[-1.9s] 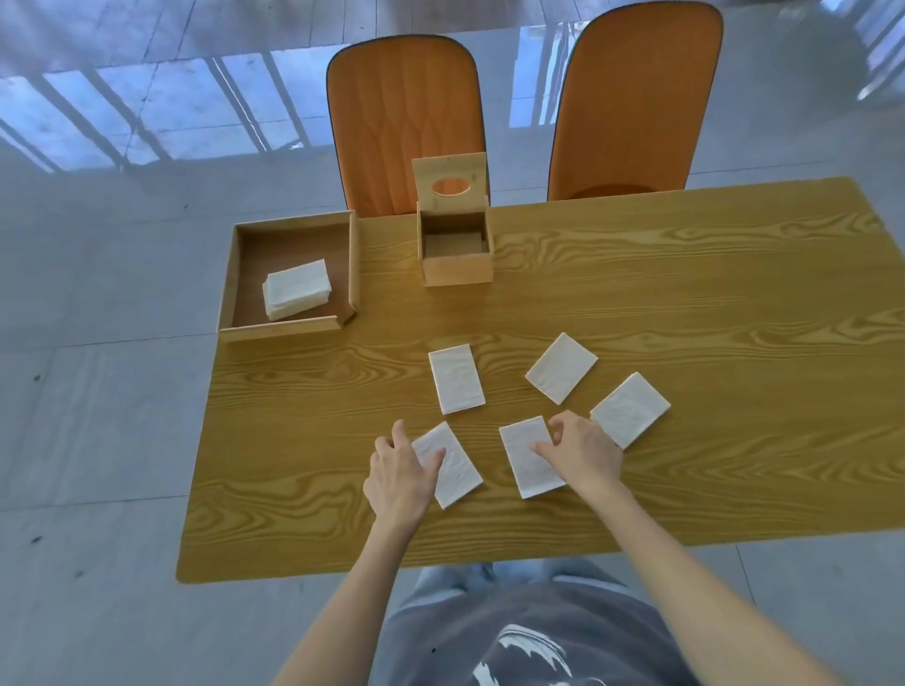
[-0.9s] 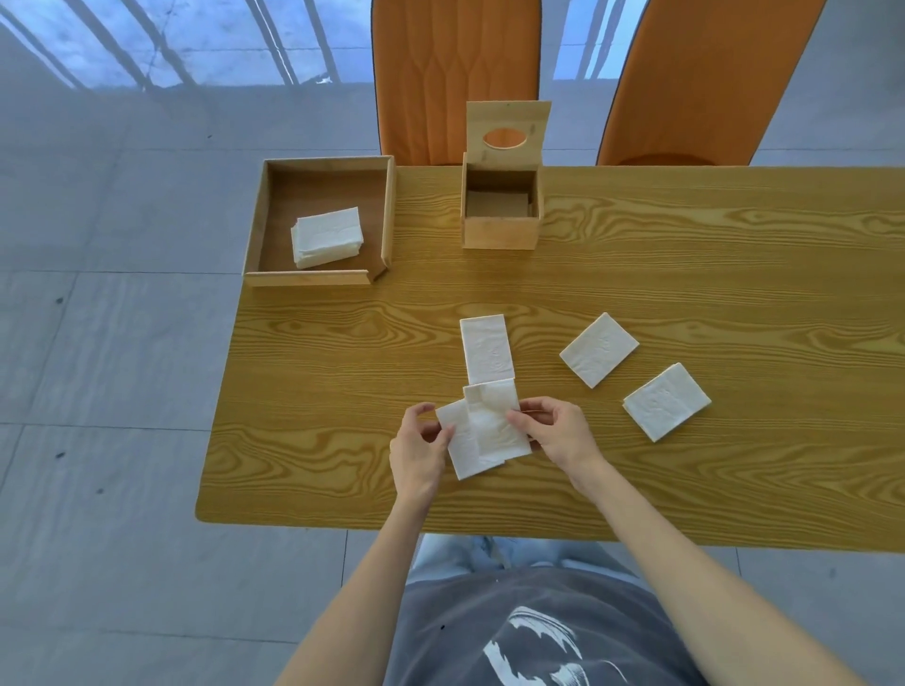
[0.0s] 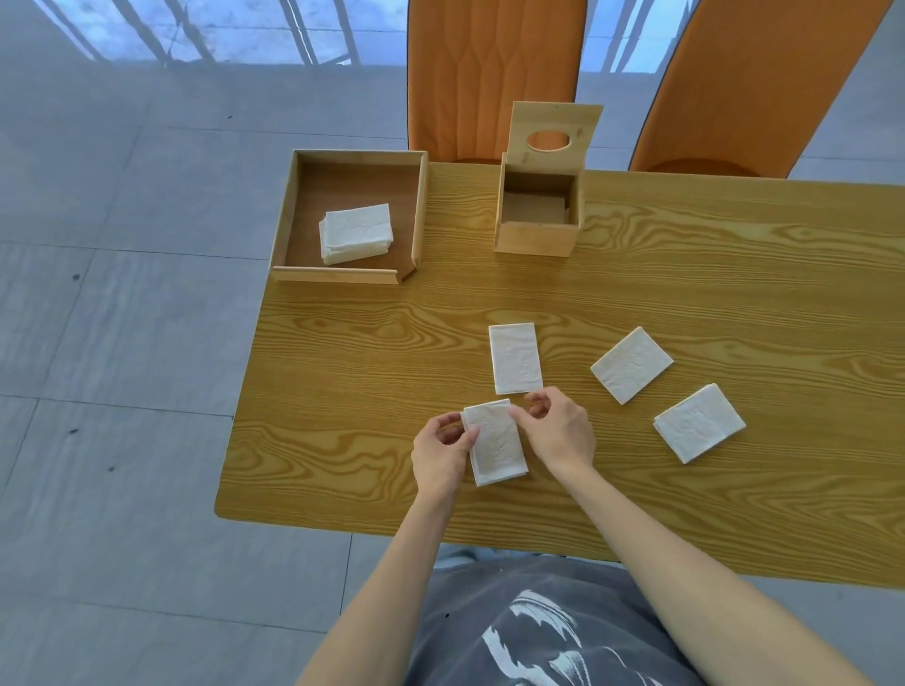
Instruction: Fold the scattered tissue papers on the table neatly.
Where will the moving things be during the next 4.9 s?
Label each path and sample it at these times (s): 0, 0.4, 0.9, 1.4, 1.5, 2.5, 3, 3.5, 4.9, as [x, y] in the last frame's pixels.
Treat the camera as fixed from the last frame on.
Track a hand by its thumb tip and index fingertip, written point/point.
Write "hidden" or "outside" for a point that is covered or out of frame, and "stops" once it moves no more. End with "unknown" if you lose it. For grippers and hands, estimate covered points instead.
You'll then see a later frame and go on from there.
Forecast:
folded white tissue: [492, 444] [488, 437] [489, 438] [488, 436] [488, 436] [534, 392] [534, 390] [529, 399] [557, 398]
folded white tissue: [515, 358] [507, 359] [534, 352] [492, 433] [492, 433] [531, 394] [531, 392] hidden hidden
folded white tissue: [631, 365] [631, 365] [631, 365] [631, 365] [631, 365] [633, 363] [620, 360] [548, 377] [556, 398]
folded white tissue: [699, 423] [699, 423] [699, 423] [699, 423] [699, 423] [699, 423] [699, 423] [699, 423] [678, 415]
left hand: [477, 428]/[462, 418] [470, 422]/[457, 415] [466, 422]/[458, 419] [446, 414]/[463, 419] [454, 415]/[461, 418] [519, 382]/[505, 370] [519, 380]/[507, 370] [513, 375]/[506, 370] [546, 392]/[530, 374]
right hand: [509, 404]/[529, 399] [518, 362]/[538, 362] [546, 359]/[551, 355] [506, 432]/[509, 429] [505, 432]/[510, 429] [641, 355]/[668, 371] [633, 358]/[646, 353] [558, 380]/[565, 372] [677, 414]/[713, 422]

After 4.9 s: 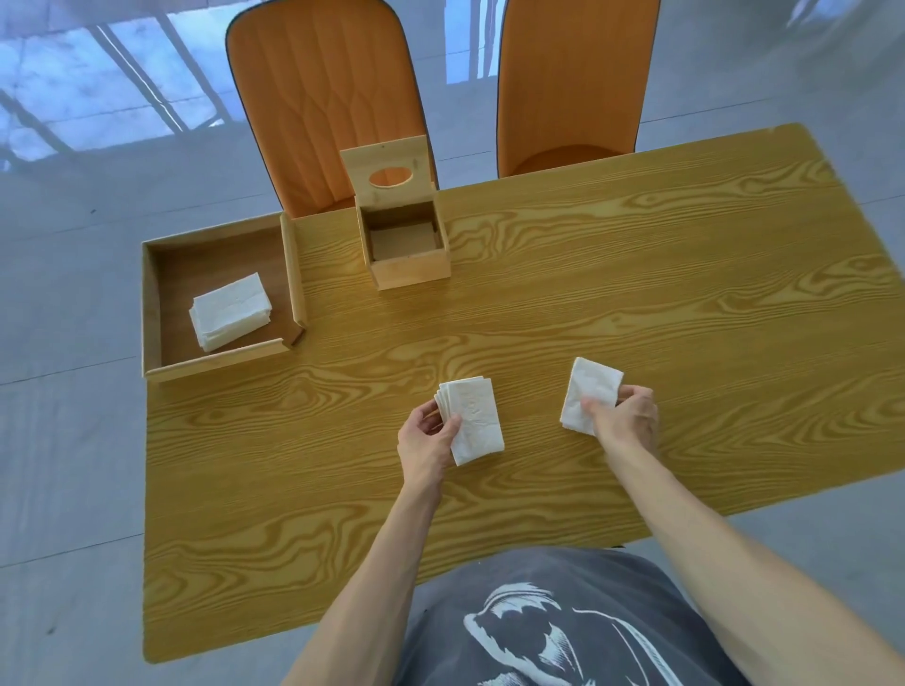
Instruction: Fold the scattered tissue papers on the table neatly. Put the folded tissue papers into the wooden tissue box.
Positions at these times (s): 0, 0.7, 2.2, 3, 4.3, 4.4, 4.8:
folded white tissue: [470, 420] [467, 421] [463, 410] [455, 367] [401, 230] [400, 232] [400, 238]
folded white tissue: [591, 396] [483, 412] hidden hidden hidden hidden hidden
left hand: [460, 416]/[442, 402] [452, 411]/[442, 403] [448, 426]/[447, 402] [430, 370]/[431, 359] [372, 210]/[367, 219] [372, 211]/[364, 220] [374, 218]/[361, 215]
right hand: [585, 398]/[619, 395] [490, 407]/[499, 402] [486, 419]/[482, 401] [476, 366]/[474, 352] [420, 201]/[428, 208] [418, 206]/[426, 212] [420, 213]/[427, 214]

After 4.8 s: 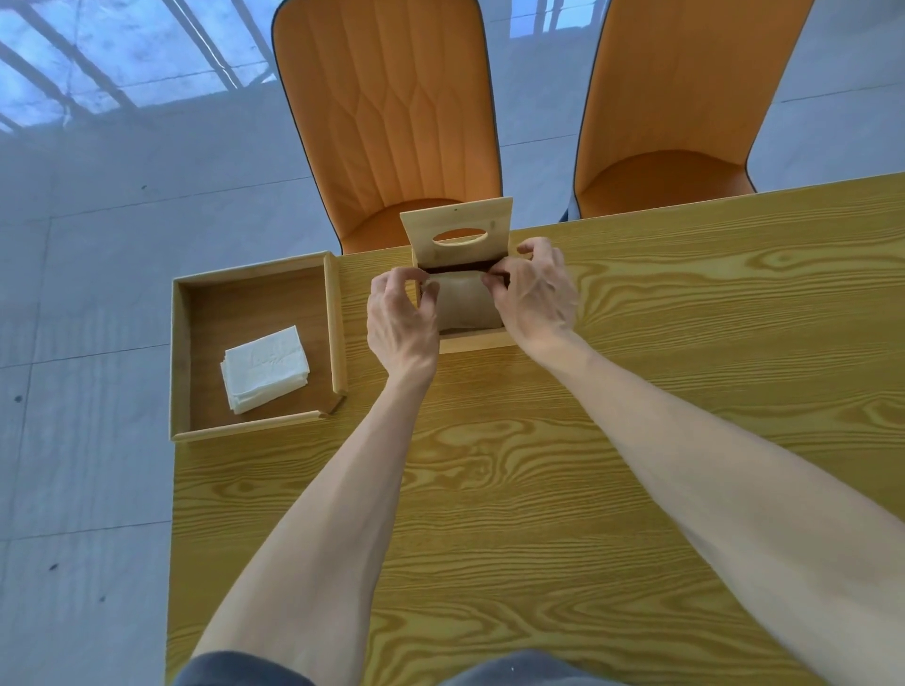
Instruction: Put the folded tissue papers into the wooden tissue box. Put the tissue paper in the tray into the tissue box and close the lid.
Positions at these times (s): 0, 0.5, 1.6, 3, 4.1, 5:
stack of white tissues: [264, 368] [264, 368] [261, 368] [267, 384] [349, 329] [470, 302]
left hand: [433, 281]/[418, 275] [430, 277]/[398, 273] [210, 373]/[191, 370] [245, 406]/[240, 379] [295, 330]/[301, 317] [430, 286]/[425, 284]
right hand: [491, 275]/[498, 272] [494, 282]/[499, 272] [239, 355]/[290, 328] [278, 392]/[263, 363] [363, 336]/[373, 306] [495, 279]/[502, 280]

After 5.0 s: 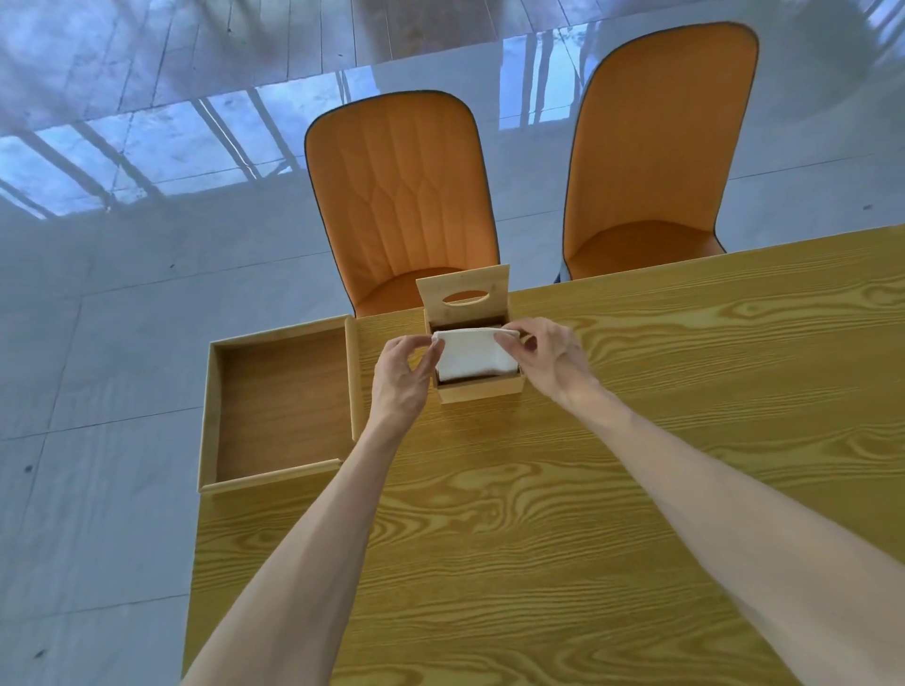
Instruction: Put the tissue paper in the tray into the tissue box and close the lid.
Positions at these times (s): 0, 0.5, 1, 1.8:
wooden tissue box lid with oval slot: [465, 296] [465, 296] [465, 296] [469, 327]
left hand: [440, 339]/[436, 339] [437, 338]/[421, 335] [387, 279]/[414, 299] [430, 348]/[409, 345]
right hand: [496, 331]/[502, 333] [495, 334]/[510, 309] [528, 248]/[525, 281] [506, 328]/[519, 319]

